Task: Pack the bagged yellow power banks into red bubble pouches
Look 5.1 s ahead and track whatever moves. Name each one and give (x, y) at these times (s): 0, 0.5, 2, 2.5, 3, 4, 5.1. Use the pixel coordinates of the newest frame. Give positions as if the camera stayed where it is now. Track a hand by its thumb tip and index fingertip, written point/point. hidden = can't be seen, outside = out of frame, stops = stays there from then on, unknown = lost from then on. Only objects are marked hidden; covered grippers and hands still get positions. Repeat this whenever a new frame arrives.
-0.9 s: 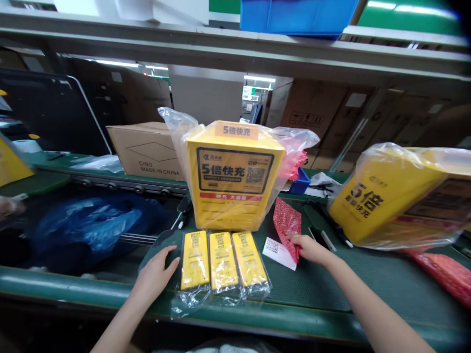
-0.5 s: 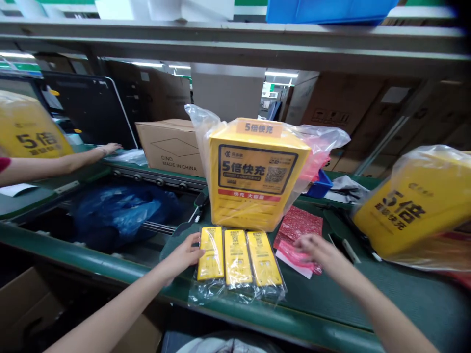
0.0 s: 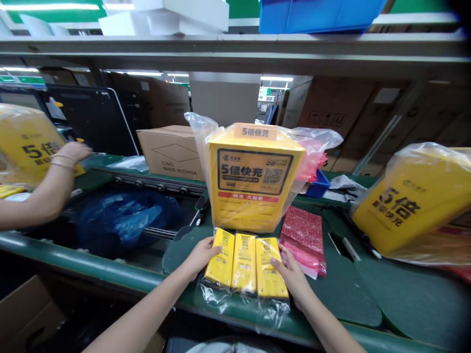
bunch of three bagged yellow power banks: (245, 263) (247, 257) (395, 303) (364, 265) (362, 262) (314, 253) (312, 254)
red bubble pouch: (303, 238) (303, 238) (307, 234) (320, 228) (335, 220) (333, 269) (314, 278)
left hand: (226, 248)/(225, 240) (244, 254)/(240, 240) (303, 235)/(307, 238) unknown

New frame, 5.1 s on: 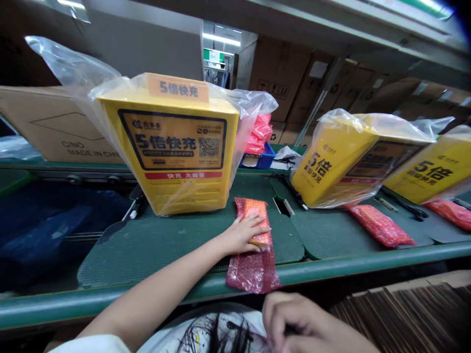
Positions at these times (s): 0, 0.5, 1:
red bubble pouch: (253, 243) (255, 230) (252, 223)
left hand: (259, 249)/(269, 229) (242, 249)/(246, 252) (241, 219)/(243, 215)
right hand: (275, 320)/(280, 330) (279, 260)/(272, 261) (265, 231)/(263, 228)

